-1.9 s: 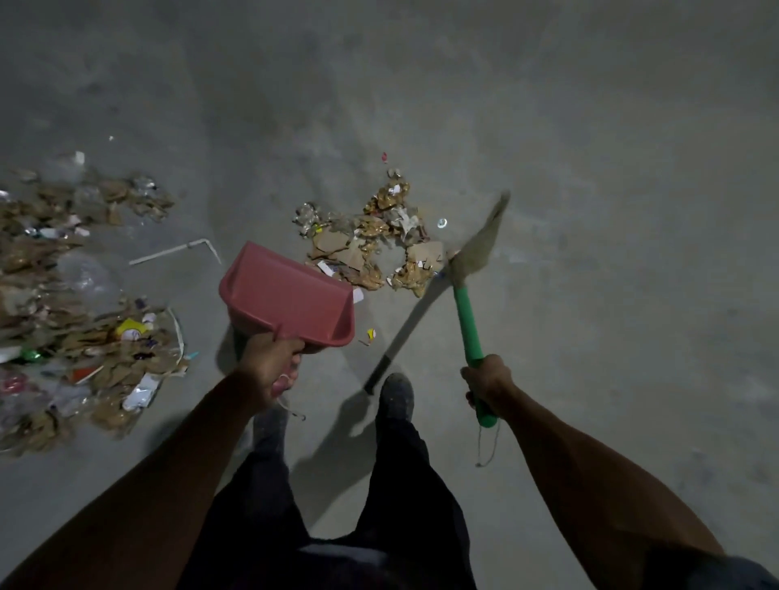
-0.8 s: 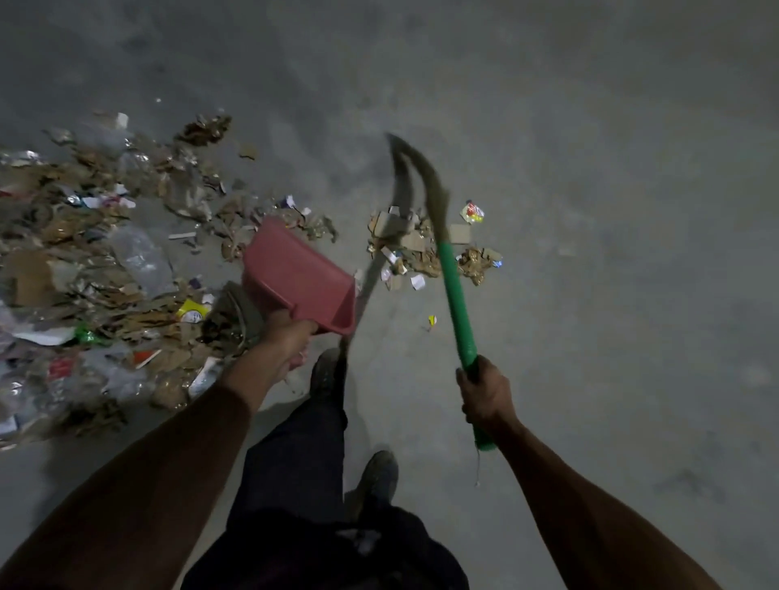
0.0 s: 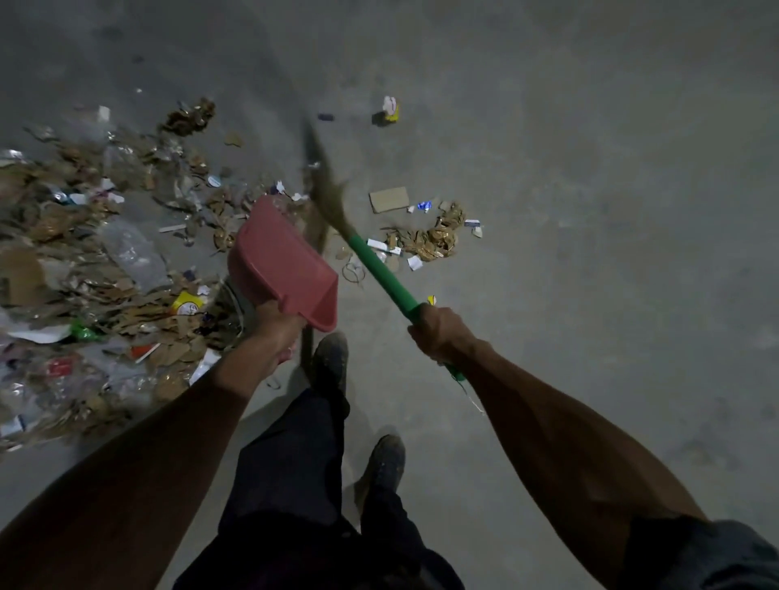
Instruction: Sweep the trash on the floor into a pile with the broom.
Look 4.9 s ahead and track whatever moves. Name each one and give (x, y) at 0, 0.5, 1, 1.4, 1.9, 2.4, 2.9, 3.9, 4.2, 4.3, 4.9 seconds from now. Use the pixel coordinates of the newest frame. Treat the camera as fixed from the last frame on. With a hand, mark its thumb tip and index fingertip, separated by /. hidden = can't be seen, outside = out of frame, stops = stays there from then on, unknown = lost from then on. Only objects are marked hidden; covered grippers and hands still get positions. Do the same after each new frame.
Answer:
red plastic dustpan: (282, 265) (307, 297) (285, 295) (279, 315) (283, 392) (163, 335) (135, 322) (111, 296) (142, 203) (164, 170) (213, 56)
grass broom with green handle: (357, 243) (509, 309) (396, 275) (353, 268) (489, 420) (269, 307) (230, 274) (236, 245) (323, 156) (356, 125) (332, 61)
left hand: (304, 316)/(302, 311) (323, 347)/(327, 347) (300, 346)/(301, 343) (298, 362)/(297, 360) (300, 439)/(303, 448) (180, 391)/(180, 393) (157, 371)/(157, 369) (133, 349)/(142, 346) (166, 265)/(169, 265) (187, 230)/(190, 227) (242, 110)/(245, 110)
right hand: (413, 323)/(420, 323) (493, 395)/(492, 409) (412, 356)/(424, 355) (413, 377)/(423, 377) (474, 500)/(485, 505) (291, 401)/(305, 395) (284, 420)/(290, 407) (278, 383)/(289, 374) (343, 301)/(354, 293) (369, 260)/(380, 253) (383, 137)/(390, 139)

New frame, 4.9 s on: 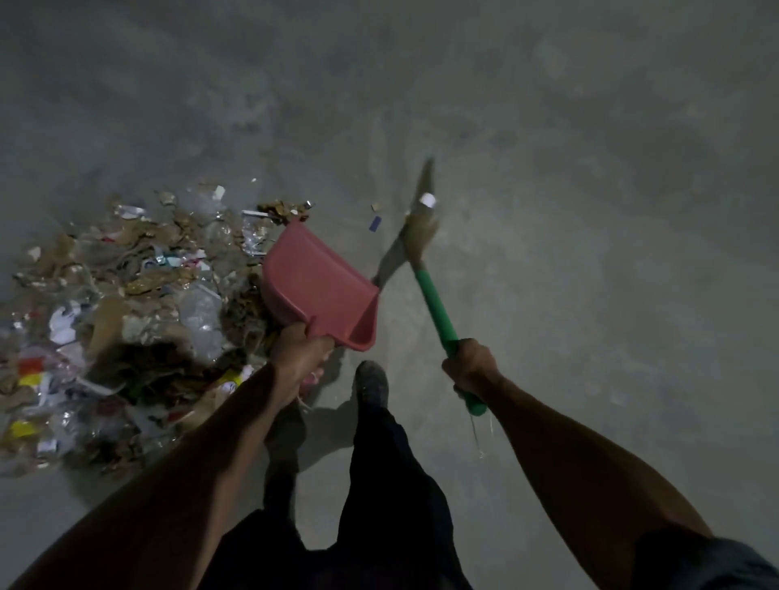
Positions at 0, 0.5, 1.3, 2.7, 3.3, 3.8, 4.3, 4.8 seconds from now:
red plastic dustpan: (319, 288) (252, 312) (106, 373) (24, 505) outside outside outside outside
grass broom with green handle: (422, 275) (347, 243) (167, 291) (131, 471) outside outside outside outside
heap of cardboard, paper and plastic scraps: (140, 322) (140, 322) (8, 364) outside (152, 346) stops
left hand: (329, 338)/(331, 341) (286, 353)/(282, 352) (154, 401)/(149, 410) (54, 555)/(59, 550) outside outside outside outside
right hand: (450, 362)/(456, 358) (412, 345)/(413, 334) (236, 350)/(240, 338) outside/(201, 585) outside outside outside outside

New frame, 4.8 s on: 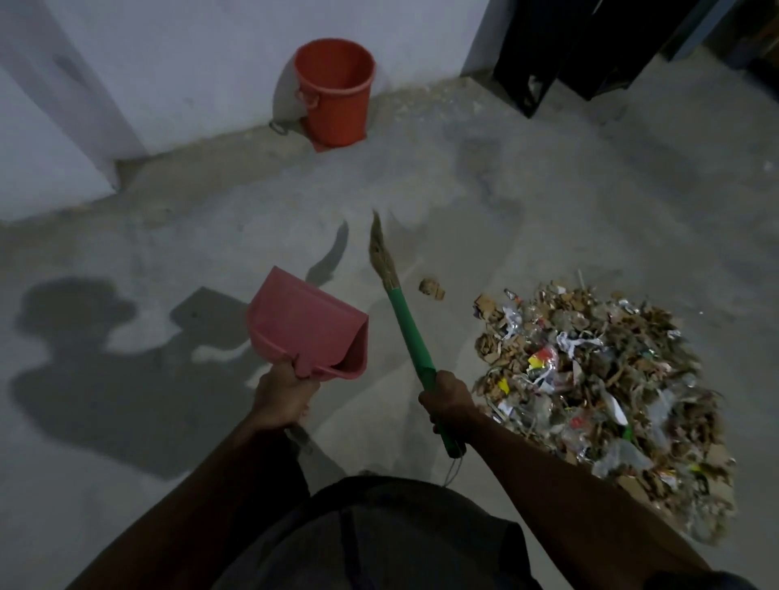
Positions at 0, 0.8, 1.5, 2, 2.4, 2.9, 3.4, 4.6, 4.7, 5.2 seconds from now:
red plastic dustpan: (308, 327) (344, 196) (452, 150) (428, 136) (386, 136) (378, 147) (398, 134) (592, 86) (608, 88) (692, 80)
grass broom with green handle: (397, 298) (396, 246) (532, 209) (470, 218) (453, 186) (402, 216) (434, 188) (617, 136) (634, 148) (728, 122)
heap of cardboard, paper and plastic scraps: (599, 395) (599, 395) (610, 243) (601, 392) stops
left hand: (316, 382)/(310, 377) (342, 224)/(331, 226) (437, 174)/(431, 178) (414, 156)/(409, 161) (372, 154)/(365, 157) (358, 161)/(356, 164) (380, 150)/(372, 149) (569, 94)/(562, 97) (584, 94)/(579, 97) (668, 83)/(664, 84)
right hand: (426, 396)/(431, 387) (387, 289)/(395, 292) (496, 249)/(504, 254) (451, 246)/(453, 256) (416, 217)/(429, 226) (367, 234)/(371, 247) (391, 220)/(415, 231) (588, 147)/(589, 156) (607, 153)/(603, 165) (689, 120)/(687, 134)

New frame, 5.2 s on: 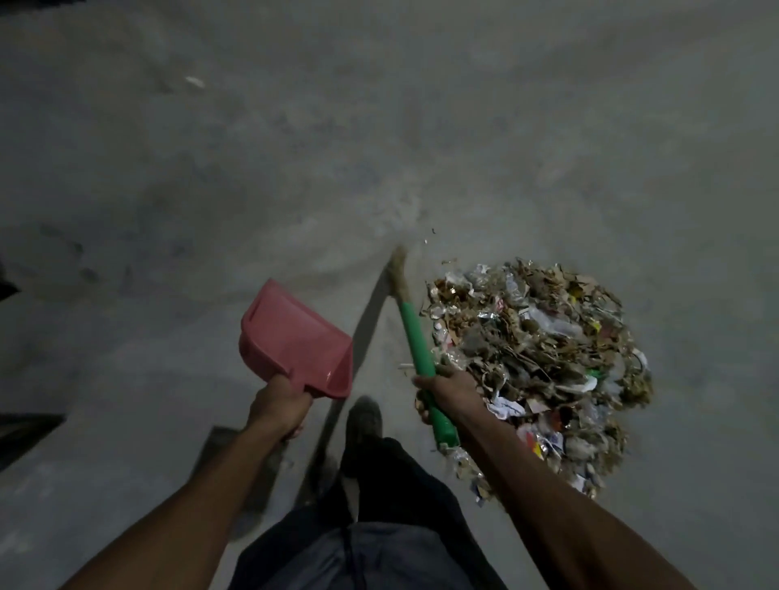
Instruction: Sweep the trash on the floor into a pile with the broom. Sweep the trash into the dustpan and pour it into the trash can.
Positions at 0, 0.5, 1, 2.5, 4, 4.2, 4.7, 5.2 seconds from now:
red plastic dustpan: (296, 343) (343, 207) (380, 158) (468, 268) outside outside outside (693, 489)
grass broom with green handle: (408, 311) (428, 216) (478, 213) (541, 342) outside outside outside outside
heap of cardboard, paper and plastic scraps: (536, 365) (536, 365) (535, 345) (545, 386) stops
left hand: (305, 396)/(302, 402) (343, 246)/(338, 252) (371, 192)/(367, 194) (432, 300)/(434, 296) outside outside outside (655, 568)/(632, 542)
right hand: (418, 386)/(424, 376) (423, 255)/(424, 257) (465, 232)/(467, 231) (448, 425)/(458, 437) outside outside outside outside

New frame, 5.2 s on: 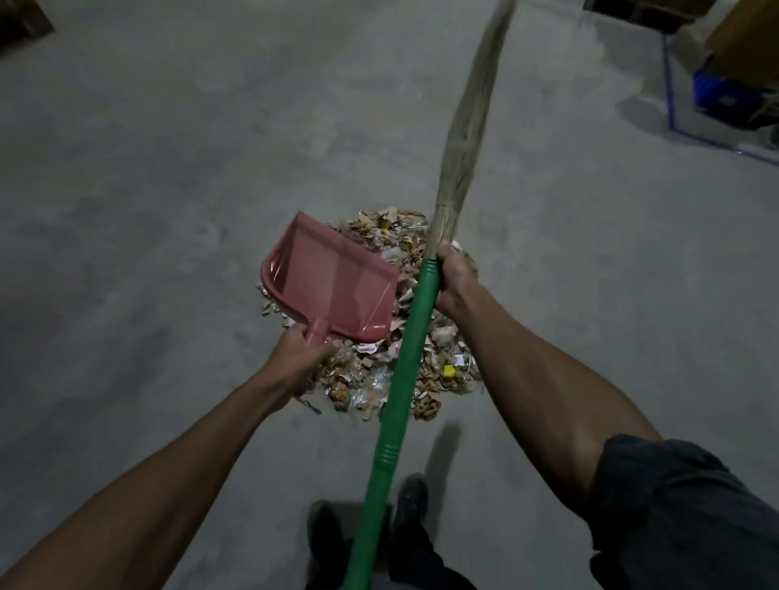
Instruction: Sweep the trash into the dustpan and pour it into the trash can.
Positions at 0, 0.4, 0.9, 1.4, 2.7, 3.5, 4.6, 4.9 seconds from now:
red plastic dustpan: (330, 280) (291, 314) (262, 388) (295, 391) (335, 367) (349, 354) (346, 349) (350, 332)
grass broom with green handle: (430, 270) (421, 303) (408, 404) (400, 385) (415, 348) (413, 324) (414, 351) (434, 340)
heap of cardboard, paper and plastic scraps: (383, 316) (383, 316) (383, 316) (383, 316) (365, 327) (358, 326) (351, 323) (353, 305)
left hand: (336, 346)/(324, 341) (295, 364)/(293, 372) (266, 429)/(262, 438) (286, 435)/(277, 448) (341, 380)/(335, 383) (345, 366)/(339, 369) (345, 367)/(342, 372) (349, 355)/(345, 362)
right hand: (441, 243)/(424, 255) (419, 284)/(410, 298) (385, 387)/(399, 397) (381, 374)/(391, 384) (409, 345)/(413, 345) (408, 328)/(414, 324) (408, 353)/(412, 345) (423, 341)/(429, 330)

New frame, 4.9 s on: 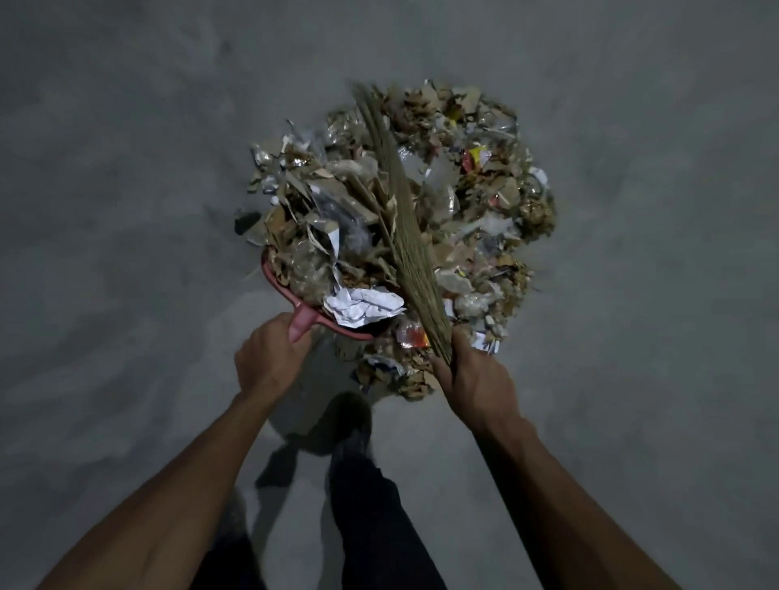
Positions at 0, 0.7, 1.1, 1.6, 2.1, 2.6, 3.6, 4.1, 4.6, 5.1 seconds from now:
red plastic dustpan: (320, 290) (187, 395) outside outside hidden hidden outside outside outside outside
grass broom with green handle: (450, 359) (438, 513) outside outside hidden hidden outside outside outside outside
heap of cardboard, paper and plastic scraps: (341, 243) (212, 322) outside outside hidden hidden outside outside outside outside
left hand: (305, 328)/(295, 337) (170, 473)/(158, 487) outside outside unknown
right hand: (431, 355)/(449, 335) (405, 520)/(438, 483) outside outside unknown

